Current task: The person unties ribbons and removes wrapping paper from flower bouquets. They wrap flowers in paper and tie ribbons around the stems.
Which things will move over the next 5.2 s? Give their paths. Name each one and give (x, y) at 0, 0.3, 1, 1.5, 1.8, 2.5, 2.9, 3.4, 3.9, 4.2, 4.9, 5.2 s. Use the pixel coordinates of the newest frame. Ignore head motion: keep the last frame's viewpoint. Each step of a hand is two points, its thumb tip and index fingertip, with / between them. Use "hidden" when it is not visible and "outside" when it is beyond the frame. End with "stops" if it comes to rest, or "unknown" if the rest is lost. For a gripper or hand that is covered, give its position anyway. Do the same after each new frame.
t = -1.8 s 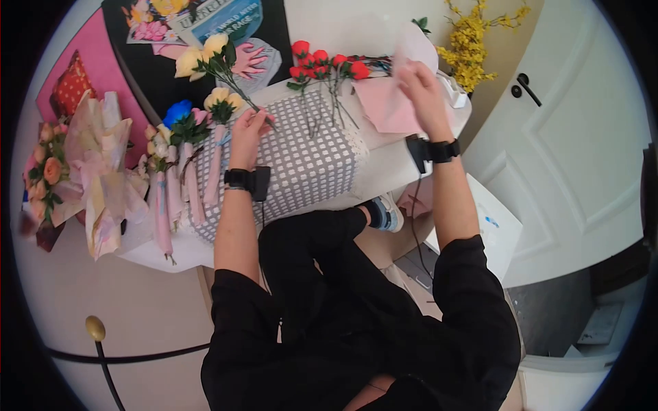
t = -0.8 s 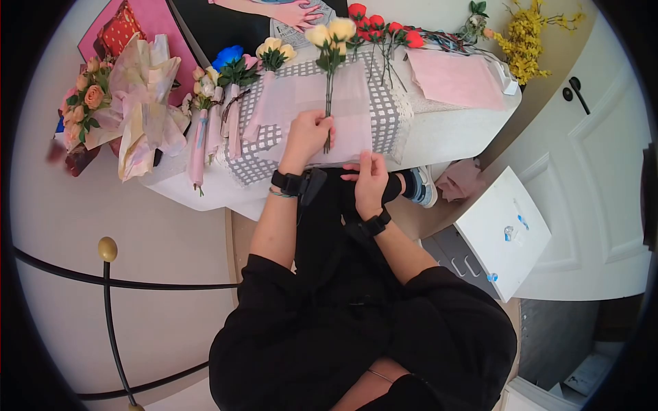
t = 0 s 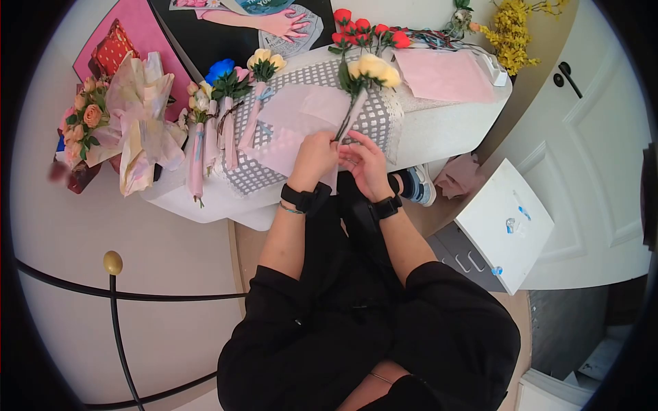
bunch of pale yellow roses: (358, 88) (375, 105) (413, 127) (402, 141) (402, 147) (395, 152) (404, 165) (393, 156) (399, 159) stops
pink wrapping paper sheet: (306, 123) (310, 130) (319, 127) (315, 131) (315, 136) (320, 132) (325, 135) (322, 139) (323, 152) (334, 158) (340, 157) (345, 164)
left hand: (335, 144)/(334, 146) (336, 158)/(337, 157) (305, 190)/(296, 182) (292, 179)/(291, 174) (346, 173)/(347, 160) (336, 172)/(339, 163) (345, 172)/(347, 164) (341, 175)/(339, 166) (347, 180)/(343, 173) (346, 187)/(336, 182) (334, 187)/(323, 182) (338, 193)/(322, 197)
right hand: (356, 142)/(351, 134) (356, 135)/(349, 140) (381, 117)/(356, 131) (364, 131)/(338, 143) (366, 134)/(345, 145) (369, 138)/(356, 134) (371, 142)/(356, 138) (381, 138)/(362, 132) (368, 146)/(348, 142) (367, 150)/(350, 142) (380, 142)/(367, 139) (377, 143)/(359, 139)

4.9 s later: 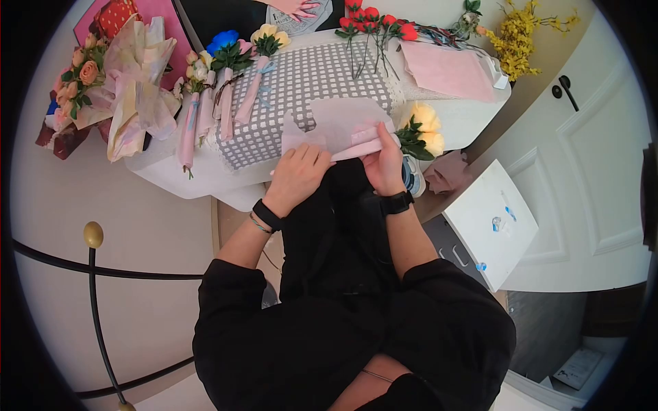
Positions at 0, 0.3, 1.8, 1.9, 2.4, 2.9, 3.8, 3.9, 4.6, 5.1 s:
bunch of pale yellow roses: (403, 141) (403, 139) (408, 143) (408, 145) (394, 127) (381, 129) (376, 109) (386, 123) (403, 140) (404, 110)
pink wrapping paper sheet: (341, 136) (347, 142) (359, 148) (364, 146) (360, 151) (357, 152) (360, 154) (363, 164) (366, 168) (370, 131)
left hand: (333, 164)/(322, 159) (338, 170)/(320, 174) (354, 169)/(361, 147) (360, 162)/(366, 144) (358, 159)/(363, 144) (366, 158)/(369, 149) (369, 150)/(364, 135) (377, 165)/(378, 154) (375, 176)/(381, 170) (370, 142)/(369, 140)
right hand: (382, 124)/(369, 120) (381, 124)/(363, 120) (395, 125)/(369, 119) (395, 125)/(368, 120) (373, 140)/(360, 123) (373, 143)/(362, 122) (373, 135)/(364, 125) (374, 149)/(361, 135) (374, 159)/(358, 153) (381, 127)/(372, 115)

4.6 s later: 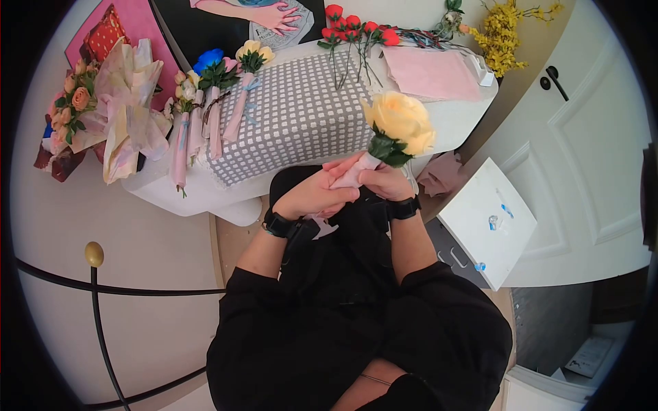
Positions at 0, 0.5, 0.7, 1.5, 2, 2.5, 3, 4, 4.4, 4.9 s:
bunch of pale yellow roses: (383, 148) (384, 117) (385, 117) (295, 56) (297, 57) (289, 55) (312, 56) (382, 94) (397, 85) (427, 143)
pink wrapping paper sheet: (349, 179) (351, 141) (358, 130) (312, 109) (308, 109) (305, 108) (310, 87) (346, 118) (349, 122) (367, 160)
grey ribbon: hidden hidden hidden hidden hidden (410, 26) (416, 97) (340, 123) (358, 131) (363, 173)
left hand: (358, 186)/(365, 180) (352, 153)/(351, 151) (354, 141)/(354, 135) (305, 83)/(315, 86) (303, 83)/(314, 88) (299, 82)/(309, 85) (309, 90)/(312, 97) (337, 127)/(329, 113) (345, 124)/(343, 120) (352, 165)/(355, 176)
right hand: (356, 169)/(340, 165) (361, 137)/(352, 126) (358, 130)/(354, 124) (415, 45)/(417, 46) (413, 46)/(413, 47) (421, 28)/(418, 28) (450, 119)/(444, 122) (350, 128)/(354, 150) (364, 139)/(351, 153) (362, 163)/(359, 168)

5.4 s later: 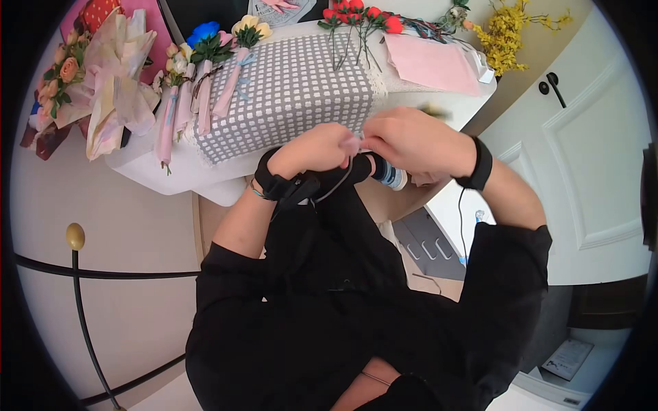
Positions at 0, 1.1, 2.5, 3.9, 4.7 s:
bunch of pale yellow roses: (428, 112) (330, 55) (317, 51) stops
pink wrapping paper sheet: (352, 145) (320, 85) (308, 78) stops
grey ribbon: (354, 156) (329, 103) (311, 93) stops
left hand: (351, 153)/(344, 160) (319, 98)/(323, 89) (311, 82)/(313, 90) (309, 91)/(310, 91) (312, 96)/(312, 96)
right hand: (369, 144)/(375, 141) (335, 101)/(333, 111) (318, 89)/(321, 89) (316, 105)/(319, 104) (319, 97)/(317, 90)

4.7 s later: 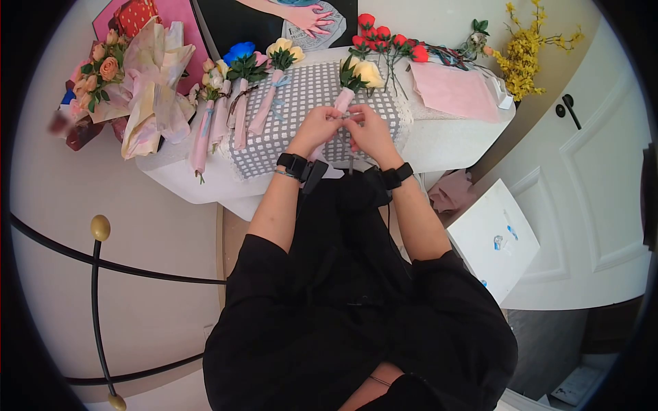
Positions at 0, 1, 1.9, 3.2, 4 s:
grey ribbon: (345, 117) (339, 115) (333, 114) (333, 123) (331, 124)
left hand: (344, 121)/(343, 121) (337, 113)/(338, 114) (322, 107)/(318, 105) (322, 110)/(323, 113) (320, 110)/(321, 112)
right hand: (350, 122)/(348, 115) (343, 116)/(346, 116) (350, 119)/(349, 119) (344, 142)/(348, 147) (351, 145)/(343, 150)

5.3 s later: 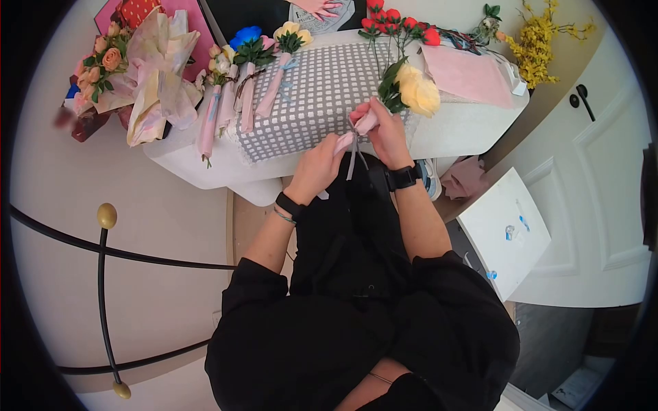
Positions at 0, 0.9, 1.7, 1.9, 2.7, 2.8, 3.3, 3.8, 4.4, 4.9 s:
bunch of pale yellow roses: (394, 98) (362, 80) (350, 74) (353, 77) (377, 89) (368, 86) (374, 89) (345, 79) stops
grey ribbon: (354, 134) (345, 132) (347, 134) (348, 133) (353, 140) (350, 136) (354, 138) (345, 127) (341, 119) (341, 116)
left hand: (343, 148)/(338, 143) (337, 138)/(338, 141) (340, 138)/(344, 141) (341, 140)/(342, 143) (347, 149)/(346, 141) (346, 148)/(345, 135) (348, 152)/(349, 136) (341, 134)/(339, 121) (333, 101)/(334, 103) (324, 101)/(322, 101)
right hand: (375, 100)/(360, 107) (350, 143)/(350, 144) (347, 154)/(346, 151) (355, 147)/(355, 137) (359, 142)/(356, 142) (359, 139)/(356, 141) (363, 125)/(357, 126) (346, 133)/(347, 136) (352, 121)/(350, 128) (364, 125)/(363, 128)

